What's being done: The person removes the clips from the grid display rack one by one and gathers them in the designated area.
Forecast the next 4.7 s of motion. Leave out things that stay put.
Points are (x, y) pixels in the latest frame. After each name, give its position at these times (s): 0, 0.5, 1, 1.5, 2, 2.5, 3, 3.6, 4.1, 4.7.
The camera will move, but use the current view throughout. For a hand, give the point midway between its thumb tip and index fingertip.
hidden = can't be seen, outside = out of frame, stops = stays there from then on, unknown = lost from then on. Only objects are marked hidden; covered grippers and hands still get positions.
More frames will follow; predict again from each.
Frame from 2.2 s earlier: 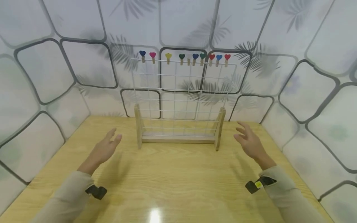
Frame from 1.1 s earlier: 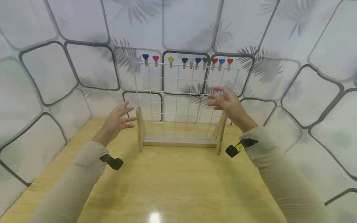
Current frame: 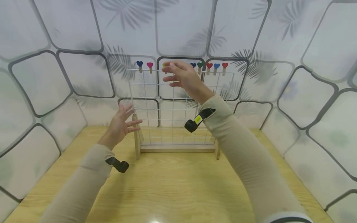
dark blue heart clip: (140, 66) (140, 66) (140, 66) (140, 67) (137, 63) (161, 79) (192, 95) (212, 114) (227, 132) (232, 149)
right hand: (166, 65) (150, 56) (139, 61) (138, 64) (137, 59) (160, 75) (191, 93) (211, 111) (226, 128) (231, 145)

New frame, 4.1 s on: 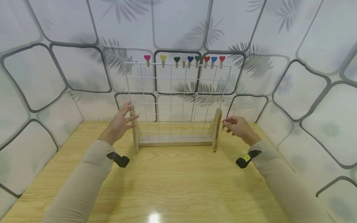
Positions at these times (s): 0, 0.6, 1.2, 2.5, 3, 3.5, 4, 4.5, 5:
dark blue heart clip: (224, 126) (229, 142) (230, 150) stops
right hand: (223, 122) (228, 138) (229, 146) (225, 131) (211, 109) (190, 82) (167, 61) (144, 53) (145, 52)

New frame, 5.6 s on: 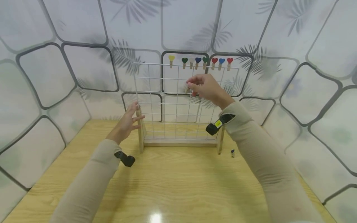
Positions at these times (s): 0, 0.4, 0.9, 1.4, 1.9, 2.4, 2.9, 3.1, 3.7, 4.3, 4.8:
pink heart clip: (188, 88) (200, 100) (213, 111) (226, 124) (233, 139) (237, 150) stops
right hand: (186, 85) (199, 96) (212, 107) (225, 121) (232, 135) (236, 146) (237, 151) (238, 148) (218, 125) (191, 80) (172, 50)

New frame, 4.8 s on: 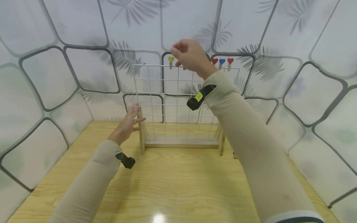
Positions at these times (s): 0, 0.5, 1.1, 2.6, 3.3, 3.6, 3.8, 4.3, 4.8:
yellow heart clip: (171, 61) (171, 63) (172, 61) (240, 141) (246, 159) stops
right hand: (171, 51) (170, 59) (174, 57) (239, 138) (245, 156) (246, 155) (246, 147) (228, 111) (202, 75)

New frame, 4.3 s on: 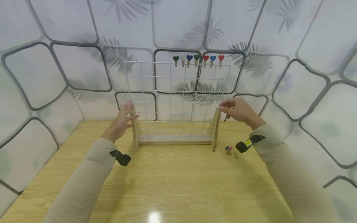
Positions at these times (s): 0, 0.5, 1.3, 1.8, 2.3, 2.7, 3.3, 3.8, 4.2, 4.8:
green heart clip: (176, 60) (176, 60) (175, 62) (182, 73) (209, 114) (227, 135) (241, 152) stops
right hand: (219, 108) (194, 73) (175, 61) (182, 71) (209, 111) (227, 132) (240, 149) (235, 133) (208, 96) (182, 54)

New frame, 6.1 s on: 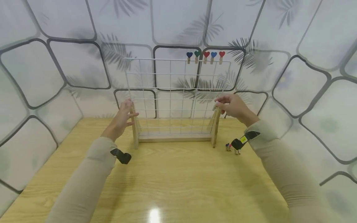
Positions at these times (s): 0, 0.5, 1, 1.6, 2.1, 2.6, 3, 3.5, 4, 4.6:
white heart clip: (216, 105) (235, 134) (245, 149) (245, 152) stops
dark blue heart clip: (189, 57) (189, 57) (189, 57) (189, 57) (189, 57) (188, 57) (191, 66) (226, 109) (247, 139) (249, 154)
right hand: (215, 103) (234, 132) (244, 147) (233, 119) (202, 66) (188, 54) (193, 64) (224, 108) (245, 138) (249, 145)

